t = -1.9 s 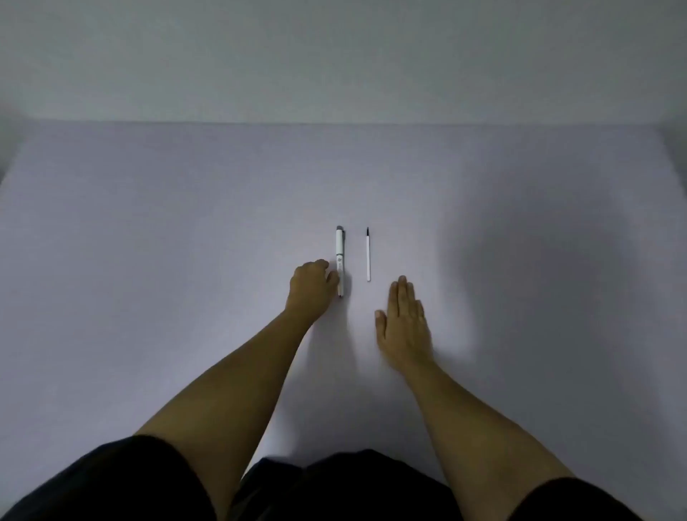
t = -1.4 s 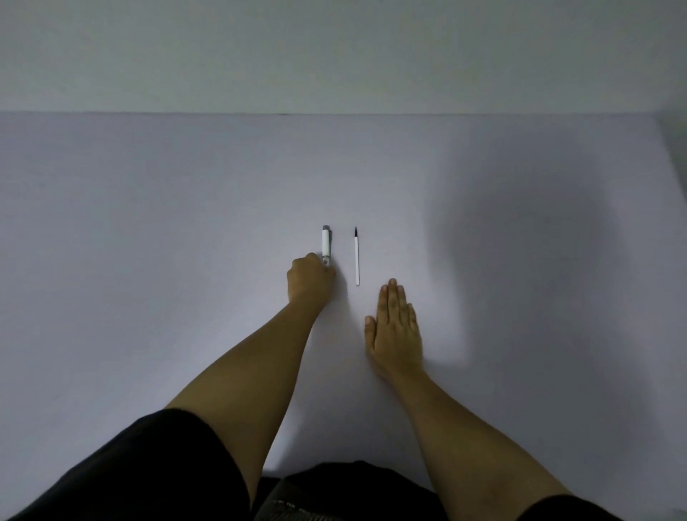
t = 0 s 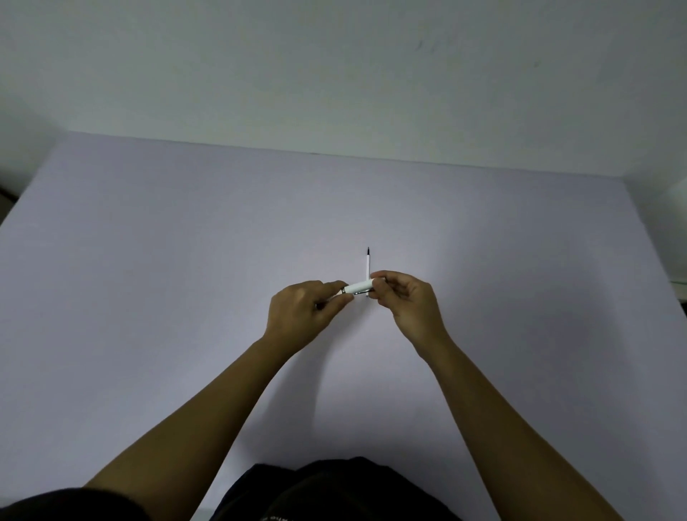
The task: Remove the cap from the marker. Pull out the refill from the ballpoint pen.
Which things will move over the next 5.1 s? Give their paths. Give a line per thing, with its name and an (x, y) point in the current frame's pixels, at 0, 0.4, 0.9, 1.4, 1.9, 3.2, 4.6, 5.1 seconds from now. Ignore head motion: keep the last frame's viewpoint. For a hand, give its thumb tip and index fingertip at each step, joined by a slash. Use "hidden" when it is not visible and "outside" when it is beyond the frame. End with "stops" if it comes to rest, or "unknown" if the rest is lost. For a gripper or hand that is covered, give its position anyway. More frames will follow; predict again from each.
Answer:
white pen barrel: (332, 297) (318, 303) (319, 295) (326, 290) (342, 292) (347, 300) (345, 294) (339, 296)
white pen cap with clip: (361, 287) (383, 316) stops
gray pen tip section: hidden (344, 290) (343, 280) (356, 277) (377, 287) (384, 299) (382, 291) (391, 261)
left hand: (349, 291)/(349, 285) (336, 296)/(334, 284) (333, 288)/(331, 276) (330, 291)/(333, 282) (345, 296)/(336, 293) (347, 302)/(341, 292) (344, 297)/(340, 288) (343, 302)/(335, 294)
right hand: (377, 281)/(371, 276) (391, 304)/(390, 298) (390, 304)/(393, 300) (386, 255)/(376, 254) (365, 293)/(362, 286) (375, 294)/(374, 290) (372, 286)/(375, 286) (388, 265)/(388, 251)

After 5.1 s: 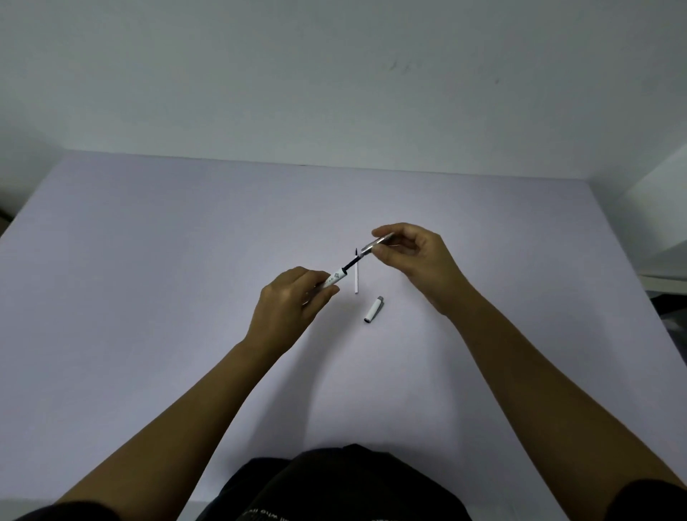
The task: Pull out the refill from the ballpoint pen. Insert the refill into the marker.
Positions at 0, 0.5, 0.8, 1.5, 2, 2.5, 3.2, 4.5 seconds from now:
white pen barrel: (330, 281) (317, 278) (314, 272) (335, 272) (327, 264) (320, 252) (321, 255) (344, 250)
gray pen tip section: (374, 244) (390, 308) (379, 314) stops
clear refill with black ink: (350, 264) (336, 261) (333, 255) (351, 253) (371, 257) (369, 276) hidden (372, 270)
white refill with black tip: (356, 273) (356, 273) (356, 273) (356, 273) (356, 273) (356, 273) (355, 269) (373, 221)
left hand: (333, 287)/(326, 281) (324, 281)/(315, 279) (321, 275)/(312, 274) (341, 278)/(332, 275) (332, 269)/(323, 269) (324, 257)/(317, 259) (326, 259)/(318, 261) (342, 257)/(340, 244)
right hand: (372, 250)/(371, 237) (385, 306)/(387, 308) (377, 309)/(385, 312) (358, 249)/(351, 241) (369, 238)/(371, 241) (364, 258)/(372, 260) (356, 267)/(363, 258) (372, 218)/(369, 218)

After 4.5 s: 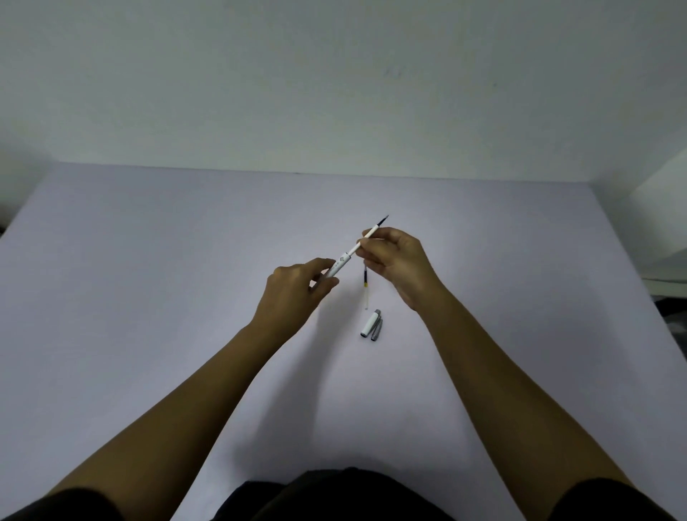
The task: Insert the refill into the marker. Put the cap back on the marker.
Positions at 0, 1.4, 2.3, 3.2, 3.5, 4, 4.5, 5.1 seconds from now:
white pen barrel: (335, 267) (326, 271) (329, 279) (316, 273) (318, 270) (327, 272) (319, 267) (322, 266)
gray pen tip section: (377, 330) (404, 312) (383, 243) (363, 264) (364, 262) (365, 270) (356, 261) (357, 260)
white refill with black tip: (364, 238) (346, 251) (352, 262) (342, 268) (343, 265) hidden hidden hidden
left hand: (333, 275)/(332, 261) (323, 280)/(314, 281) (325, 288)/(317, 288) (308, 277)/(310, 271) (309, 274)/(310, 267) (318, 276)/(317, 272) (311, 272)/(308, 271) (311, 272)/(307, 271)
right hand: (364, 235)/(360, 234) (390, 313)/(397, 305) (391, 237)/(396, 232) (366, 270)/(368, 264) (368, 267)/(369, 263) (365, 273)/(362, 267) (358, 264)/(355, 256) (358, 258)/(360, 259)

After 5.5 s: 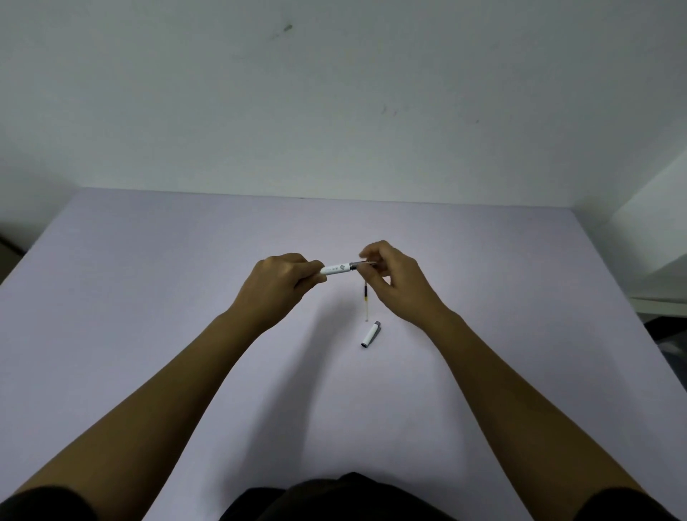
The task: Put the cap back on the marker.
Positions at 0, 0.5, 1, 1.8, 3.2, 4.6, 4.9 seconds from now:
white pen barrel: (331, 270) (334, 272) (334, 273) (335, 273) (335, 269) (319, 279) (319, 281)
white pen cap with clip: (371, 334) (371, 334) (371, 334) (371, 334) (371, 334) (376, 293) (375, 265)
gray pen tip section: (363, 263) (360, 266) (364, 268) (365, 268) (363, 264) (347, 271) (347, 271)
left hand: (324, 273)/(317, 276) (326, 274)/(318, 280) (326, 275)/(316, 281) (329, 275)/(316, 281) (327, 271)/(313, 279) (313, 280)/(306, 289) (313, 284)/(305, 292)
right hand: (362, 262)/(360, 265) (360, 263)/(360, 264) (361, 268)/(361, 271) (361, 268)/(361, 272) (362, 261)/(364, 268) (375, 286)/(380, 287) (386, 258)/(388, 259)

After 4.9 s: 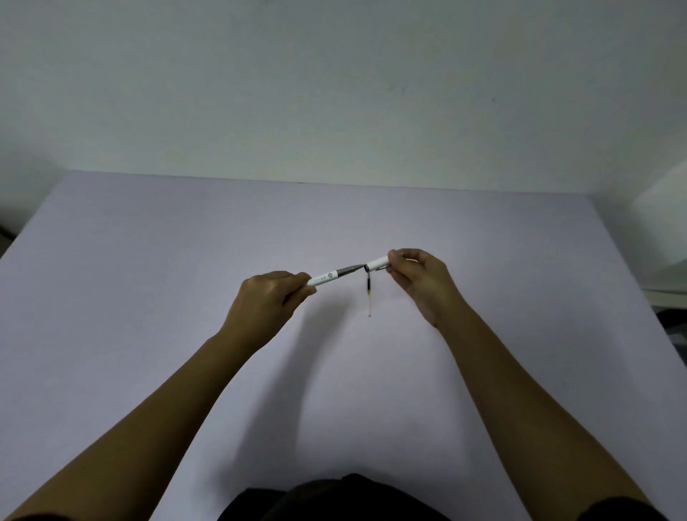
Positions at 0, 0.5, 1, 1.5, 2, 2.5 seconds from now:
white pen barrel: (319, 280) (313, 279) (313, 279) (335, 296) (345, 299) (345, 296)
white pen cap with clip: (380, 263) (374, 258) (346, 266) stops
left hand: (312, 285)/(304, 292) (306, 286)/(297, 293) (308, 287)/(297, 296) (333, 307)/(323, 324) (345, 303)/(342, 314) (349, 299)/(339, 310)
right hand: (392, 254)/(394, 255) (388, 248)/(392, 250) (356, 256)/(363, 257) (390, 271)/(393, 269) (383, 324)/(397, 303) (384, 322)/(397, 303)

